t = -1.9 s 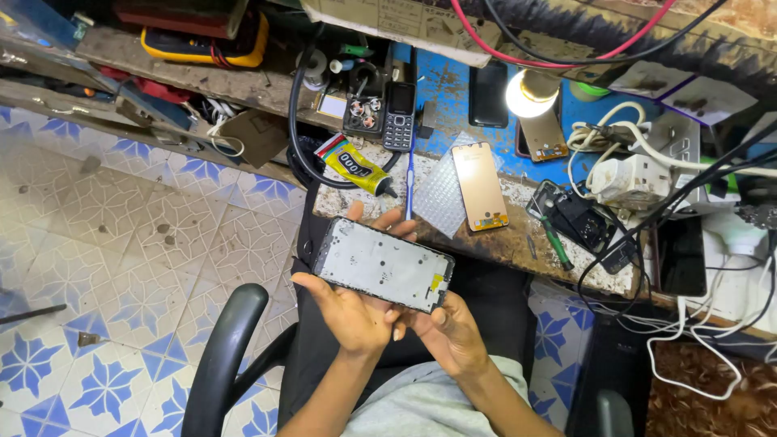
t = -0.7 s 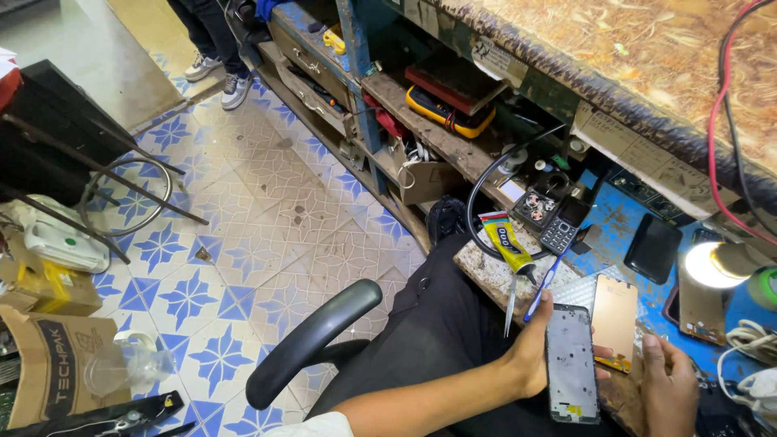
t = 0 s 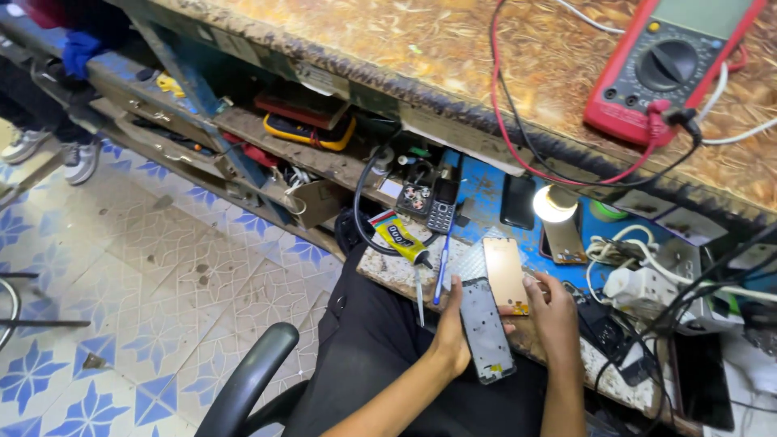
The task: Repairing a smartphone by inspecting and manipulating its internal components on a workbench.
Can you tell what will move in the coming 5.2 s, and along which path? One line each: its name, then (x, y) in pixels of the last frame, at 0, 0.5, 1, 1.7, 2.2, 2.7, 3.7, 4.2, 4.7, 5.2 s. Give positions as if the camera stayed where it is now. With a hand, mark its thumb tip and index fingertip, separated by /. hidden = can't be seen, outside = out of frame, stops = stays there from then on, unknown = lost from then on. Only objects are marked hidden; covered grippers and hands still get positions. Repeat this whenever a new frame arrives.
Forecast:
smartphone chassis with gray inner plate: (486, 329) (481, 325) (484, 328) (481, 327) (478, 327) (480, 330) (467, 326) (462, 318) (457, 312) (451, 312)
phone screen panel with copper backing: (505, 276) (505, 276) (505, 276) (511, 277) (510, 275) (515, 276) (547, 301) (525, 323) (494, 318) (483, 318)
left hand: (453, 279)/(502, 291) (450, 273)/(492, 283) (457, 276)/(490, 287) (451, 276)/(492, 290) (450, 276)/(495, 291) (452, 278)/(496, 289) (425, 276)/(478, 277) (408, 277)/(472, 267) (417, 290)/(457, 265) (427, 276)/(472, 261)
right hand: (529, 281)/(535, 274) (545, 283)/(544, 271) (530, 280)/(533, 269) (533, 268)/(518, 270) (532, 276)/(527, 270) (541, 282)/(527, 271) (574, 324)/(558, 291) (531, 371)/(552, 315) (487, 363)/(532, 308) (477, 361)/(517, 307)

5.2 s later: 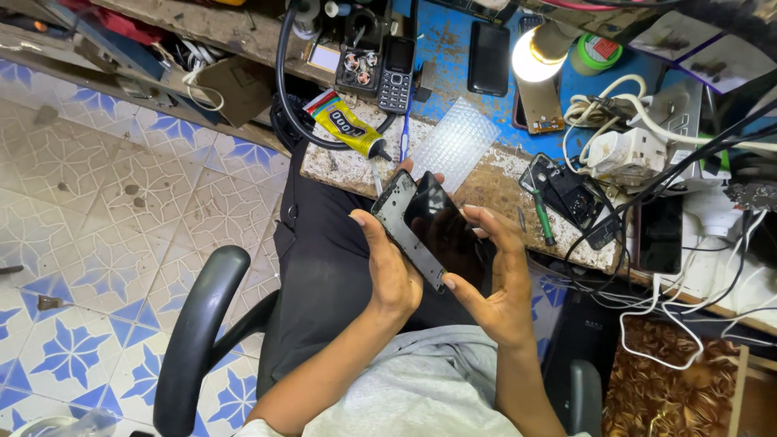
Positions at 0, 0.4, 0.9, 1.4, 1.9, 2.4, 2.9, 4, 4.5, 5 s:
smartphone chassis with gray inner plate: (407, 233) (404, 239) (413, 234) (412, 223) (414, 224) (414, 222) (412, 224) (428, 221) (417, 221) (406, 225)
phone screen panel with copper backing: (446, 233) (441, 234) (449, 233) (442, 214) (440, 214) (440, 213) (440, 215) (459, 213) (506, 199) (499, 210)
left hand: (371, 194)/(429, 163) (368, 234)/(417, 163) (413, 232)/(424, 161) (424, 203)/(407, 153) (414, 197)/(390, 157) (417, 197)/(390, 158) (410, 192)/(387, 154) (435, 196)/(414, 150) (390, 188)/(397, 142) (333, 205)/(387, 138)
right hand: (442, 277)/(486, 213) (439, 275)/(477, 220) (445, 276)/(483, 217) (475, 273)/(513, 213) (464, 260)/(504, 223) (464, 257)/(502, 220) (460, 263)/(505, 217) (480, 261)/(498, 203) (509, 259)/(533, 184) (492, 284)/(521, 188)

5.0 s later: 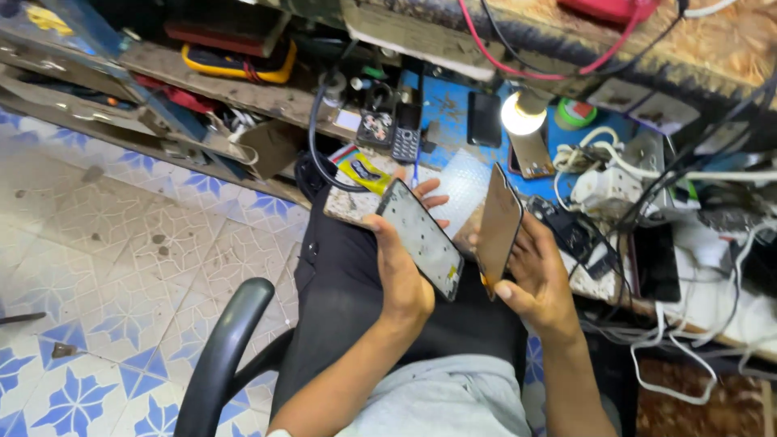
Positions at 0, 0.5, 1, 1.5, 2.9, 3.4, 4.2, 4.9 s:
smartphone chassis with gray inner plate: (421, 239) (426, 229) (420, 229) (420, 233) (430, 238) (432, 236) (446, 231) (441, 234)
phone screen panel with copper backing: (499, 227) (484, 218) (452, 227) (452, 226) (466, 227) (465, 229) (497, 217) (479, 220)
left hand: (363, 219)/(403, 172) (372, 231)/(402, 166) (393, 246)/(398, 167) (437, 235)/(407, 166) (444, 220)/(417, 172) (448, 217)/(420, 169) (418, 248)/(419, 161) (433, 259)/(412, 164)
right hand: (498, 290)/(517, 209) (490, 285)/(514, 197) (475, 284)/(501, 204) (490, 277)/(505, 200) (506, 268)/(524, 235) (531, 280)/(531, 225) (507, 288)/(527, 217) (494, 291)/(543, 198)

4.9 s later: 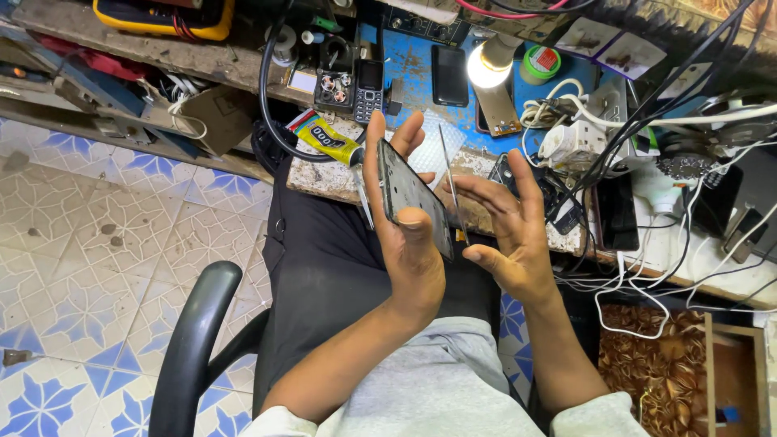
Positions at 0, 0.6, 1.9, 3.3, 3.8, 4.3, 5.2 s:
smartphone chassis with gray inner plate: (413, 198) (408, 200) (409, 202) (397, 217) (400, 205) (402, 204) (405, 200)
phone screen panel with copper backing: (452, 182) (433, 191) (435, 192) (420, 209) (418, 198) (409, 201) (408, 200)
left hand: (406, 225)/(377, 123) (406, 235)/(378, 121) (393, 233)/(381, 114) (379, 271)/(367, 125) (361, 268)/(370, 115) (351, 258)/(372, 115) (334, 239)/(377, 113)
right hand: (471, 254)/(516, 155) (463, 260)/(506, 156) (456, 256)/(522, 149) (442, 264)/(496, 173) (439, 256)/(488, 173) (430, 255)/(468, 182) (424, 254)/(460, 186)

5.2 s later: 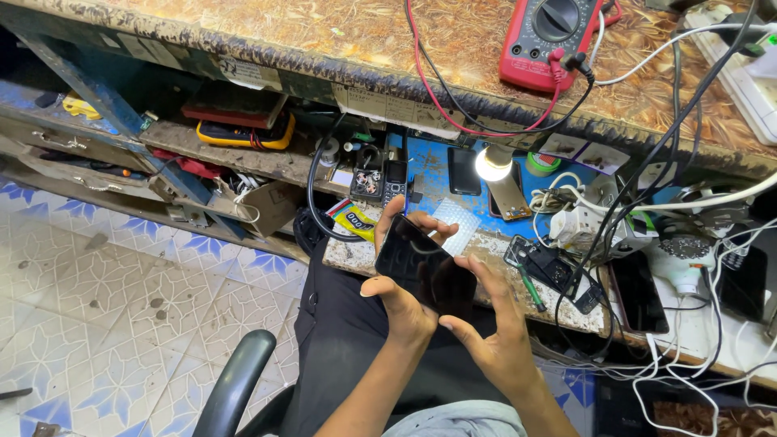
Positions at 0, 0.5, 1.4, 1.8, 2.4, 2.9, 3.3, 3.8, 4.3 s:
smartphone chassis with gray inner plate: (425, 268) (429, 272) (438, 279) (440, 278) (436, 277) (439, 279) (428, 272) (421, 287) (391, 308)
phone screen panel with copper backing: (427, 268) (432, 272) (440, 279) (443, 278) (439, 277) (440, 278) (429, 271) (420, 289) hidden
left hand: (367, 295)/(402, 201) (363, 281)/(408, 203) (372, 264)/(420, 207) (385, 242)/(426, 202) (406, 250)/(426, 204) (418, 255)/(438, 207) (391, 240)/(408, 199) (349, 254)/(404, 209) (318, 257)/(394, 209)
right hand: (443, 319)/(472, 259) (443, 318)/(475, 262) (444, 319)/(476, 266) (442, 318)/(478, 270) (485, 308)/(493, 283) (487, 300)/(485, 281) (494, 304)/(495, 280) (475, 333)/(487, 325) (439, 370)/(445, 366)

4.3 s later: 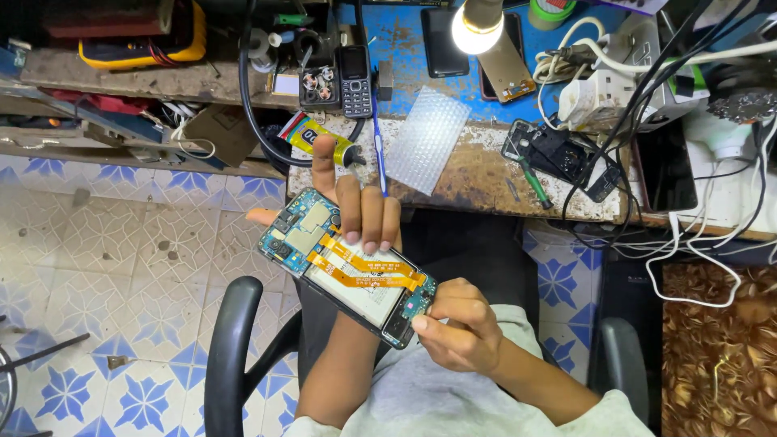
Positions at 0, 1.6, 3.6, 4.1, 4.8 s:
smartphone chassis with gray inner plate: (347, 267) (388, 251) (466, 198) (463, 209) (494, 199)
phone screen panel with copper backing: hidden (388, 254) (465, 196) (462, 207) (493, 197)
left hand: (247, 219)/(322, 142) (282, 240)/(347, 192) (189, 262)/(263, 247) (201, 257)/(290, 234) outside
right hand: (418, 319)/(421, 320) (436, 280)/(441, 266) (473, 249)/(453, 259) (465, 250)/(446, 221) (497, 236)/(475, 256)

